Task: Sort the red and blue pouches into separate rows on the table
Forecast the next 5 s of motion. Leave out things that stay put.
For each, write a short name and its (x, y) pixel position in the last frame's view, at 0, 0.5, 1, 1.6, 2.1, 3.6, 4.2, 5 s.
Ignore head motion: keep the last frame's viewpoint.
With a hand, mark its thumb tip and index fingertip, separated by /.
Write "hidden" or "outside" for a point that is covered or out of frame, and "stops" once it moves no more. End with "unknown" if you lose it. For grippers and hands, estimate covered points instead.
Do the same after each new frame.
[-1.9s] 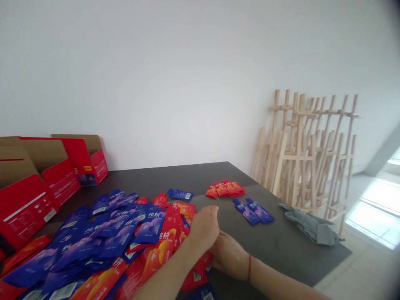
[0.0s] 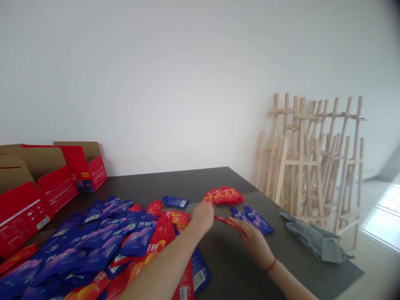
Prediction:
red pouch: (226, 222) (226, 193) (217, 201) (217, 198) (217, 197) (213, 200) stops
red pouch: hidden hidden hidden hidden hidden (223, 258) (226, 258) (230, 219)
left hand: (207, 210)/(209, 209) (212, 211)/(214, 202) (217, 212)/(218, 205) (217, 212)/(216, 198) (218, 212)/(217, 200) (220, 243)/(220, 241) (216, 258)/(214, 248) (209, 235)/(210, 221)
right hand: (238, 230)/(228, 220) (235, 195)/(228, 188) (219, 203)/(218, 196) (226, 195)/(226, 188) (229, 198)/(229, 193) (228, 246)/(223, 248) (230, 251)/(226, 243) (234, 222)/(230, 223)

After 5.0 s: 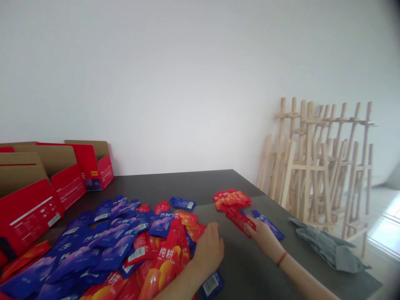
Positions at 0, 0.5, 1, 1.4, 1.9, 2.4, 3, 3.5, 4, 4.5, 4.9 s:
red pouch: (240, 222) (234, 246) (216, 201) (211, 202) stops
blue pouch: (211, 283) (211, 283) (211, 283) (211, 283) (211, 283) (213, 274) (242, 269) (242, 260) (253, 243) (244, 225) (245, 225)
left hand: (219, 238)/(219, 224) (222, 230)/(223, 234) (217, 243)/(218, 246) (218, 244)/(219, 245) (212, 233)/(216, 236) (212, 226)/(217, 227) (237, 280)/(241, 256) (230, 256)/(238, 260) (221, 238)/(228, 236) stops
right hand: (244, 225)/(239, 226) (241, 241)/(236, 244) (219, 206)/(213, 200) (209, 213)/(207, 205) (214, 224)/(207, 215) (230, 299)/(209, 269) (251, 268)/(238, 256) (250, 269)/(234, 256) (267, 253)/(247, 238) (252, 244)/(240, 228) (247, 250)/(240, 228)

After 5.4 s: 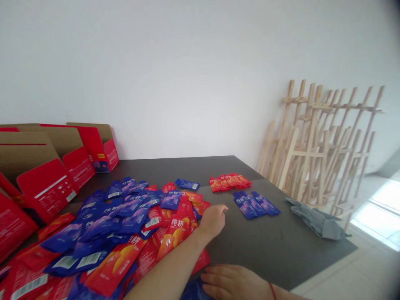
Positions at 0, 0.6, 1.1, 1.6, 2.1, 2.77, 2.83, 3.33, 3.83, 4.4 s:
blue pouch: (197, 289) (234, 238) (246, 229) (242, 222) (241, 199) (239, 205) (239, 205) (244, 203) stops
red pouch: (173, 236) (173, 236) (173, 236) (173, 236) (173, 236) (173, 236) (173, 236) (176, 229) (197, 234) (235, 217)
left hand: (222, 212)/(230, 209) (217, 205)/(227, 198) (229, 225)/(237, 222) (228, 219)/(232, 223) (221, 212)/(226, 213) (221, 211)/(225, 212) (221, 211)/(225, 212) (221, 190)/(227, 190) (218, 189)/(224, 188) (231, 210)/(228, 215)
right hand: outside/(200, 293) (241, 239)/(231, 232) (249, 227)/(240, 226) (253, 233)/(240, 222) (246, 210)/(235, 200) (239, 219)/(235, 207) (239, 219)/(235, 207) (185, 257)/(180, 226) (174, 284)/(168, 248) (240, 216)/(233, 214)

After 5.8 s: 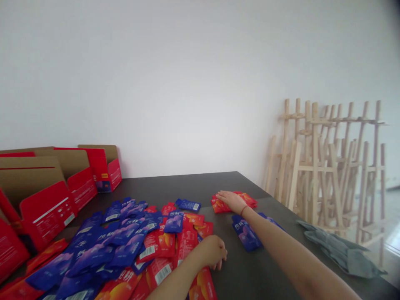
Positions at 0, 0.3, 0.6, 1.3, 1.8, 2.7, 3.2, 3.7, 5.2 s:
red pouch: (203, 286) (203, 286) (203, 286) outside (245, 275) (250, 286) (251, 285) (251, 287) (213, 208)
left hand: (226, 255)/(225, 262) (228, 256)/(226, 263) (227, 252)/(225, 258) (215, 221)/(218, 228) (237, 248)/(237, 256) outside outside/(246, 283) outside/(240, 277) outside/(246, 291)
right hand: (221, 199)/(220, 193) (223, 214)/(219, 205) (223, 211)/(218, 202) outside/(200, 288) (255, 278)/(249, 287) outside/(250, 287) outside/(255, 286) outside/(244, 276) (210, 217)/(207, 210)

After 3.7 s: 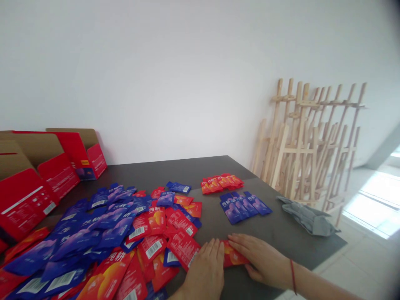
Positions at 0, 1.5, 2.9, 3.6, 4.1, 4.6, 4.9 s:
red pouch: (231, 253) (201, 190) stops
red pouch: (194, 209) (194, 209) (211, 225) (233, 241) (235, 245) (234, 230) (226, 210)
left hand: (222, 272)/(224, 246) (225, 268)/(229, 256) (216, 262)/(230, 250) (216, 240)/(221, 246) (224, 251)/(226, 258) (211, 236)/(212, 240) (213, 235)/(214, 237)
right hand: (249, 269)/(227, 245) (198, 198)/(196, 192) (215, 220)/(205, 204) (237, 257)/(225, 233) (243, 243)/(233, 241) (239, 227)/(232, 230) (238, 218)/(223, 207)

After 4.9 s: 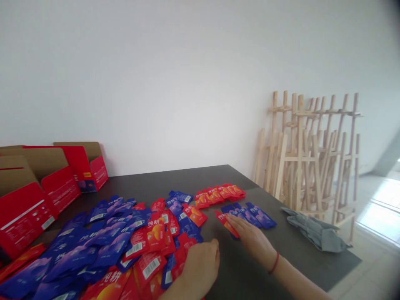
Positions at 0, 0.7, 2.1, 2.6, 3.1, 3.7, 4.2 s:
red pouch: (228, 223) (210, 206) (199, 200) stops
blue pouch: (181, 197) (181, 197) (176, 198) (168, 211) hidden hidden hidden
blue pouch: hidden hidden hidden hidden hidden (208, 238) (224, 258)
left hand: (215, 251)/(216, 254) (220, 260)/(221, 262) (221, 265)/(224, 264) (220, 268)/(222, 267) (219, 280)/(221, 279) (197, 217)/(199, 210) (206, 247)/(207, 248)
right hand: (241, 232)/(225, 220) (216, 212)/(206, 204) (177, 204)/(179, 198) (173, 215)/(174, 209) (174, 222)/(168, 220) (210, 229)/(202, 232) (226, 258)/(221, 248)

